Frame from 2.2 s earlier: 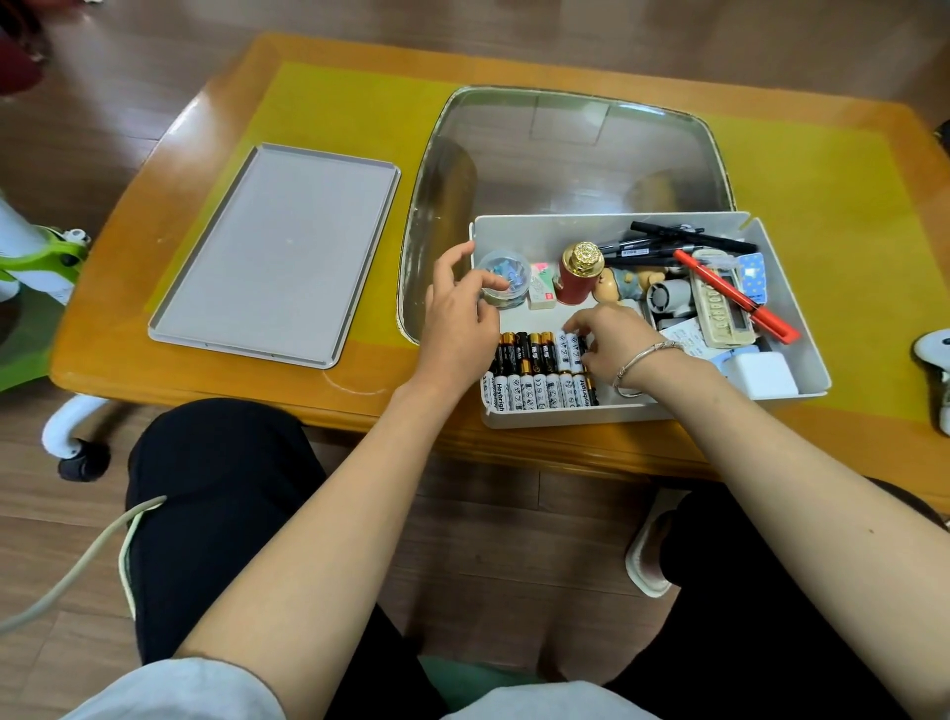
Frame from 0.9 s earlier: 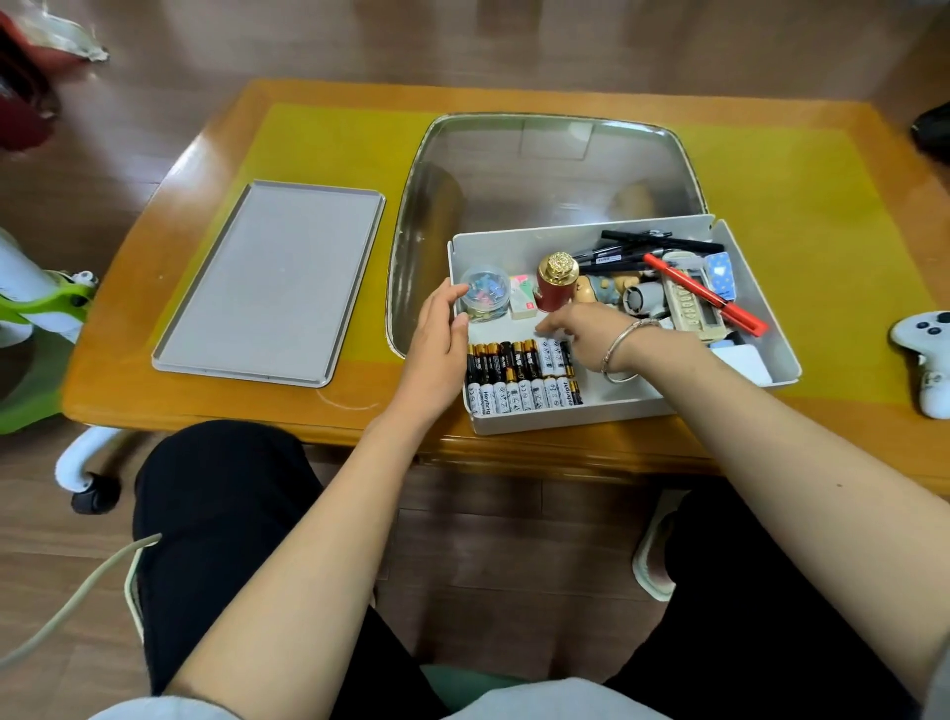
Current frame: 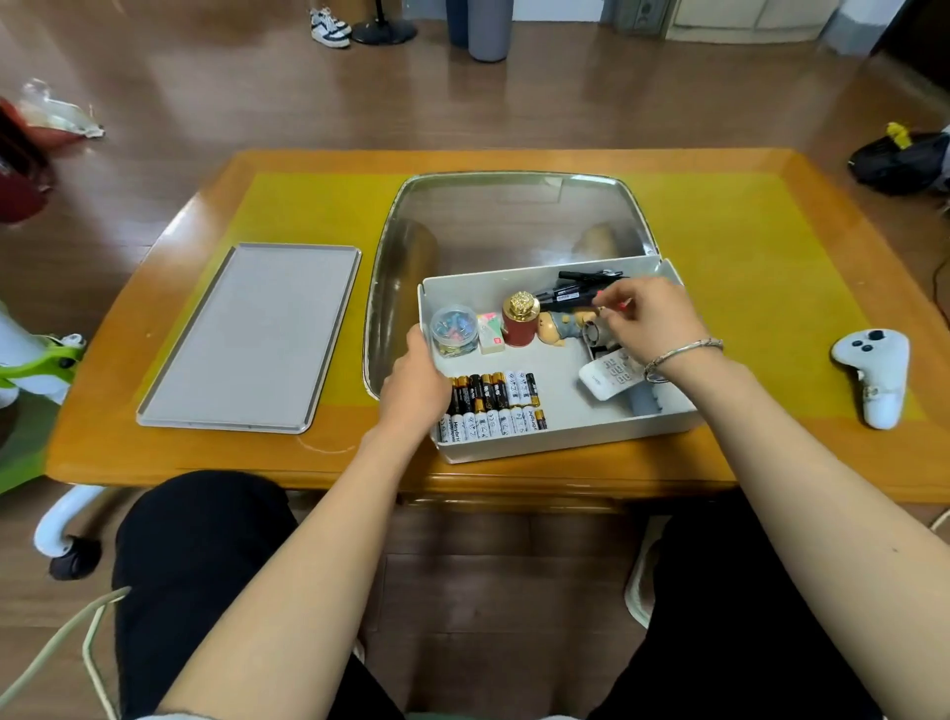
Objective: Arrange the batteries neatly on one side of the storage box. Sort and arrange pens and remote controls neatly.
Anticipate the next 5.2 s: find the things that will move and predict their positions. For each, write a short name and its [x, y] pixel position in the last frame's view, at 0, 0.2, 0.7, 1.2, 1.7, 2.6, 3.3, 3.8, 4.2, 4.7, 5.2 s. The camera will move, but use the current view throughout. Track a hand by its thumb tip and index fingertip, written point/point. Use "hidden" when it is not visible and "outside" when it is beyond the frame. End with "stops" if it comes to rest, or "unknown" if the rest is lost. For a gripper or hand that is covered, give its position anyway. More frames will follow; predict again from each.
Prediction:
black and grey gel pen: [567, 295] [567, 295] [567, 295] [567, 295] [573, 283] [513, 331] [473, 333] [491, 342] [473, 361] [475, 368] [475, 369]
left hand: [440, 366]/[421, 328] [439, 362]/[422, 325] [433, 366]/[416, 326] [433, 366]/[415, 324] [432, 363]/[415, 323] [523, 325]/[529, 318] [465, 321]/[448, 318] [495, 380]/[480, 355] [508, 395]/[475, 380] [498, 399]/[475, 393] [499, 386]/[480, 354]
right hand: [604, 309]/[592, 304] [644, 296]/[642, 294] [619, 286]/[619, 283] [607, 271]/[616, 267] [596, 265]/[595, 263] [525, 286]/[515, 274] [505, 352]/[504, 342] [528, 343]/[530, 340] [511, 358]/[510, 355] [530, 361]/[516, 360] [533, 362]/[514, 366]

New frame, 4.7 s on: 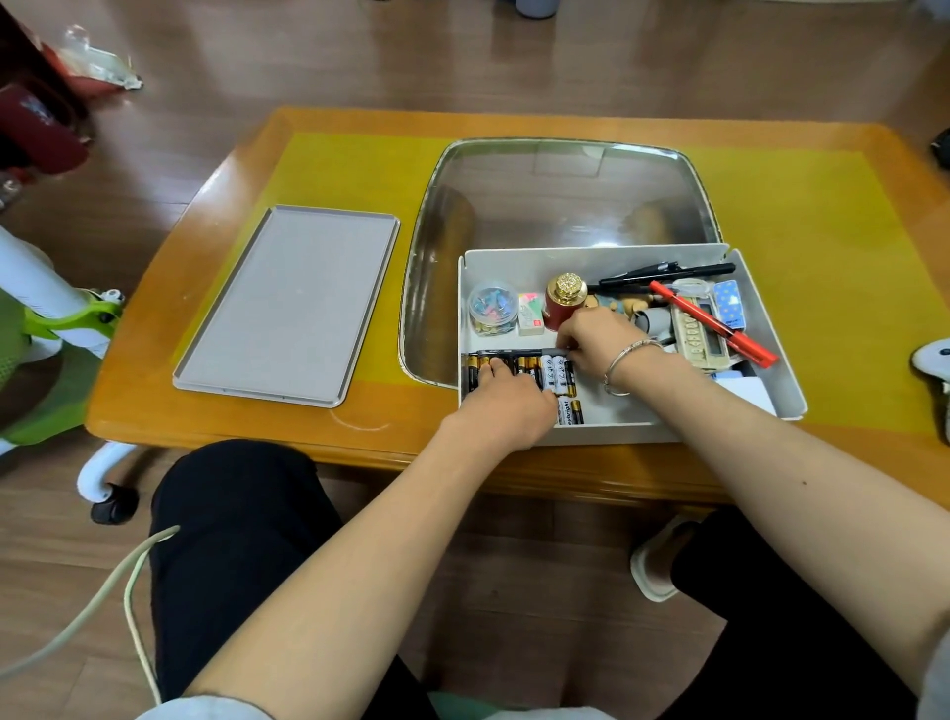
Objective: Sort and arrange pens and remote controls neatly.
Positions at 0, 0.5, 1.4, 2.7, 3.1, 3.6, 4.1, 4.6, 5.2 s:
black and grey gel pen: [517, 352] [517, 353] [540, 353] stops
black and grey gel pen: [638, 275] [638, 275] [655, 273] [604, 294] [534, 289] [564, 322] [530, 335] [516, 347] [518, 346]
left hand: [541, 387]/[514, 378] [542, 373]/[522, 336] [533, 385]/[528, 342] [574, 290]/[579, 259] [528, 289]/[517, 273] [537, 339]/[528, 302] [572, 381]/[509, 344] [564, 383]/[506, 342] [565, 382]/[528, 337]
right hand: [575, 348]/[559, 345] [578, 349]/[557, 352] [695, 264]/[700, 259] [587, 248]/[586, 246] [569, 318]/[571, 288] [596, 333]/[600, 324] [568, 338]/[571, 331] [573, 344]/[560, 342] [574, 355]/[548, 341]

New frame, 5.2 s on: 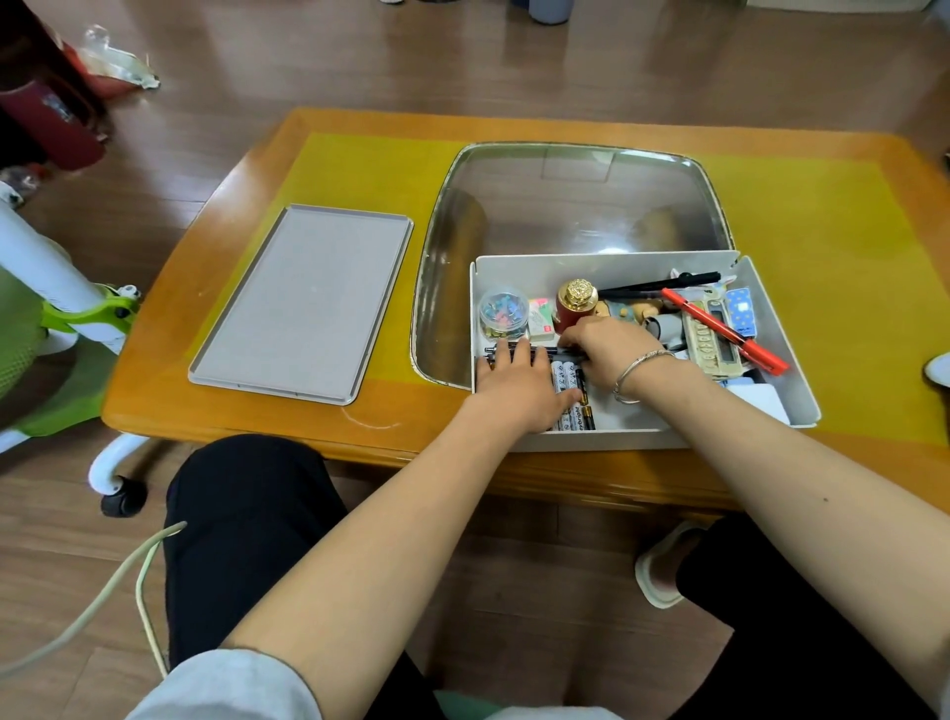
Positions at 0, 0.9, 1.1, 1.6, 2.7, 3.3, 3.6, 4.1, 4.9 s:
black and grey gel pen: [531, 347] [558, 345] stops
solid black pen: [661, 284] [661, 284] [664, 283] [673, 250] hidden hidden hidden hidden hidden
thin black pen with clear cap: hidden hidden hidden [637, 292] [647, 283] [584, 305] [593, 317] [586, 317] [538, 333]
left hand: [576, 384]/[538, 340] [517, 359]/[519, 302] [490, 368]/[471, 277] [487, 355]/[468, 279] [556, 370]/[553, 352] [529, 323]/[540, 302] [544, 344]/[538, 319] [593, 370]/[539, 328] [576, 380]/[528, 332]
right hand: [584, 359]/[559, 344] [706, 269]/[710, 258] [700, 278]/[699, 272] [731, 246]/[727, 236] [693, 269]/[703, 270] [627, 300]/[625, 285] [628, 319]/[630, 307] [632, 312]/[631, 303] [605, 325]/[580, 323]

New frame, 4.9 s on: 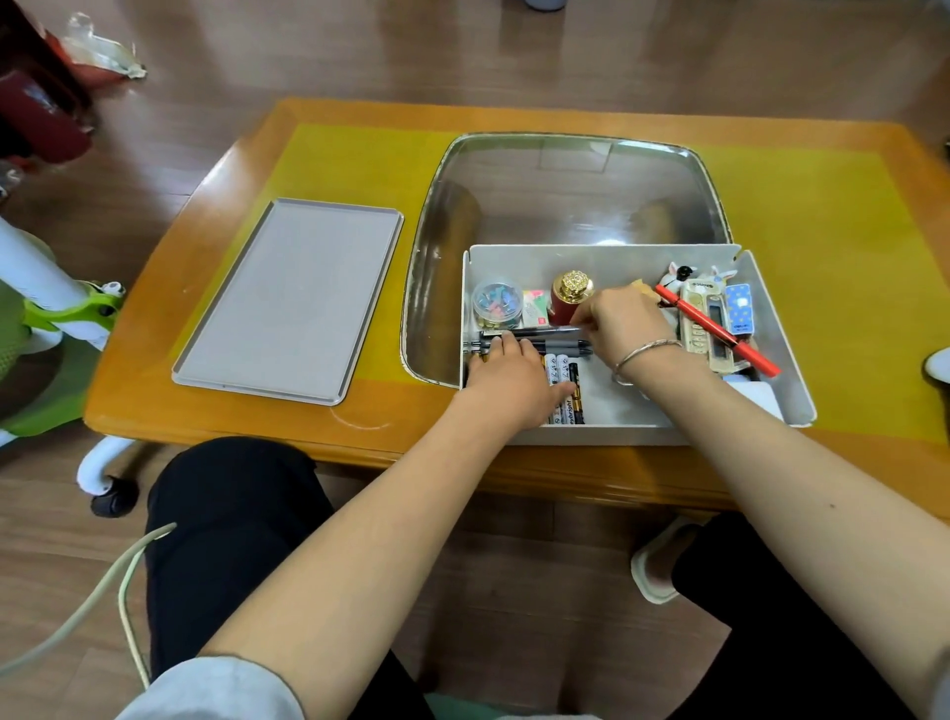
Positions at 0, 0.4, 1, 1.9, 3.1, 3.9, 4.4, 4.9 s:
solid black pen: hidden hidden hidden hidden [566, 346] [532, 334] [534, 332] [567, 345]
red pen: [717, 330] [717, 330] [717, 330] [717, 330] [717, 330] [717, 330] [717, 330] [680, 300]
left hand: [569, 379]/[521, 329] [560, 378]/[520, 326] [550, 382]/[521, 325] [474, 370]/[473, 294] [536, 332]/[528, 322] [558, 374]/[532, 338] [561, 376]/[528, 331] [557, 380]/[539, 331]
right hand: [599, 322]/[574, 320] [611, 331]/[589, 325] [608, 345]/[592, 334] [571, 413]/[570, 416] [593, 354]/[588, 338] [578, 324]/[583, 317] [583, 329]/[584, 322] [683, 295]/[689, 290]

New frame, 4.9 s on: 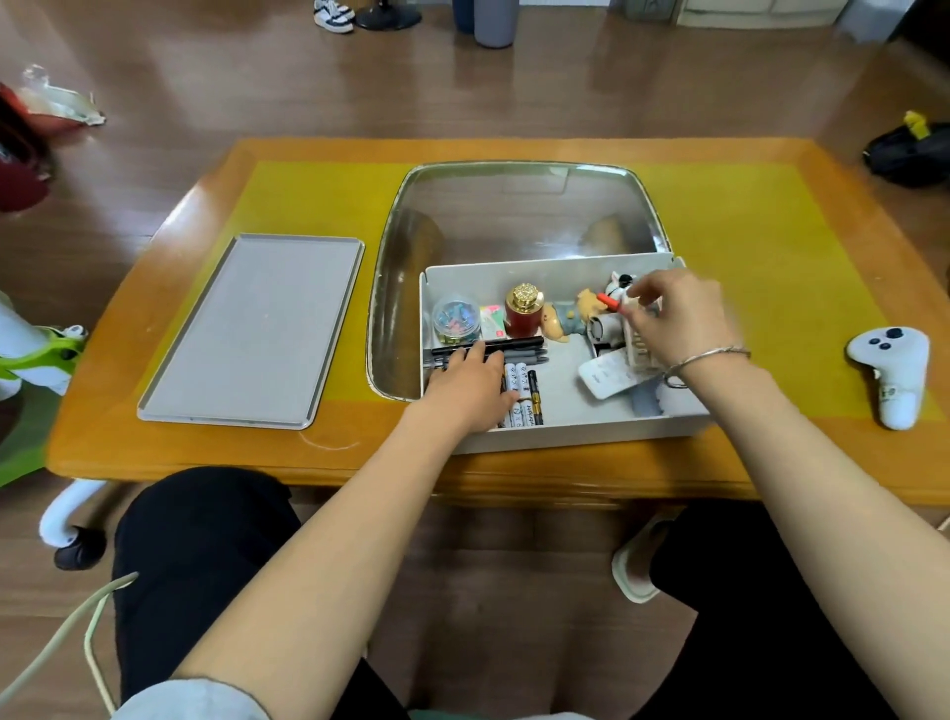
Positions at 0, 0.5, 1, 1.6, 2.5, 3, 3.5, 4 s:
red pen: [615, 304] [646, 306] [589, 313] [557, 292] [498, 260] [472, 274] [461, 291] [476, 309]
pale pink pen: hidden hidden [693, 354] [641, 339] [541, 309] [493, 326] [479, 352] [482, 348]
left hand: [515, 388]/[496, 343] [519, 376]/[502, 328] [556, 333]/[538, 338] [525, 324]/[518, 322] [458, 295]/[468, 313] [440, 305]/[443, 318] [427, 318]/[427, 322] [439, 328]/[437, 319]
right hand: [620, 301]/[626, 295] [675, 331]/[669, 326] [713, 335]/[724, 315] [691, 346]/[703, 304] [580, 311]/[584, 298] [528, 345]/[530, 330] [518, 349]/[519, 337] [534, 333]/[545, 314]

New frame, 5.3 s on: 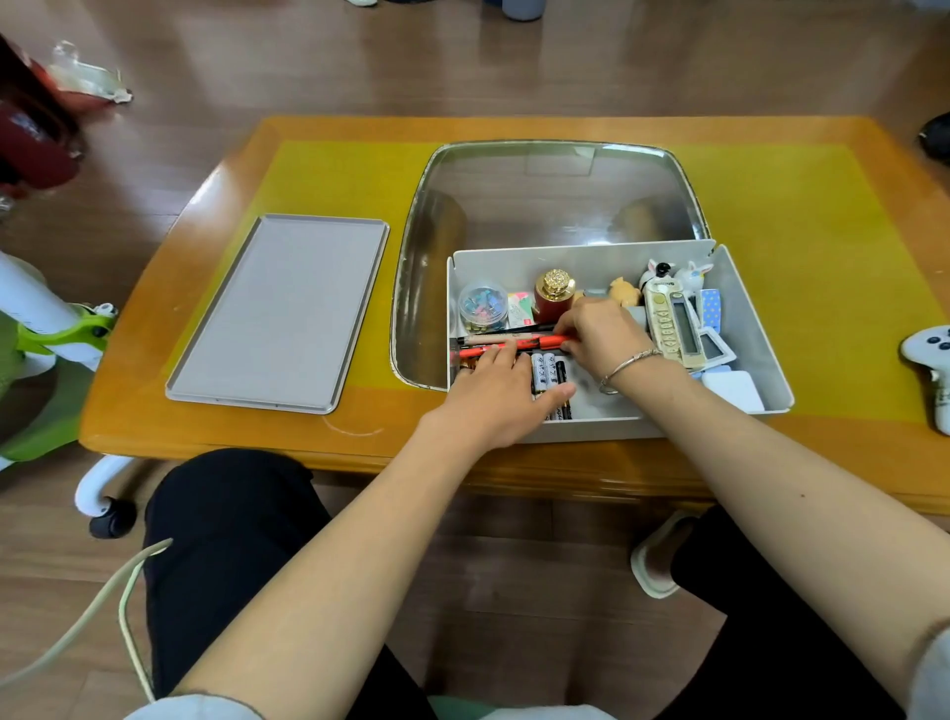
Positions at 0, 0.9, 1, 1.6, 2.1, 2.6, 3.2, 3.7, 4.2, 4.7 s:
cream remote control: [674, 322] [674, 322] [674, 322] [625, 357] [571, 326] [521, 336] hidden hidden hidden [496, 349]
white remote control: [701, 352] [701, 352] [701, 352] [701, 352] [678, 391] [664, 397] [671, 383] [603, 339] [582, 339] [589, 348]
left hand: [569, 383]/[525, 348] [574, 381]/[529, 348] [574, 382]/[532, 349] [616, 388]/[593, 346] [575, 367]/[543, 323] [530, 359]/[519, 298] [582, 326]/[561, 330] [554, 328]/[545, 325] [533, 335]/[523, 325] [540, 346]/[531, 338]
right hand: [562, 338]/[556, 330] [571, 338]/[577, 320] [598, 326]/[606, 309] [692, 318]/[689, 314] [648, 362]/[689, 358] [630, 404]/[623, 349] [636, 371]/[611, 335] [697, 335]/[714, 276] [775, 356]/[766, 355] [602, 379]/[595, 318]

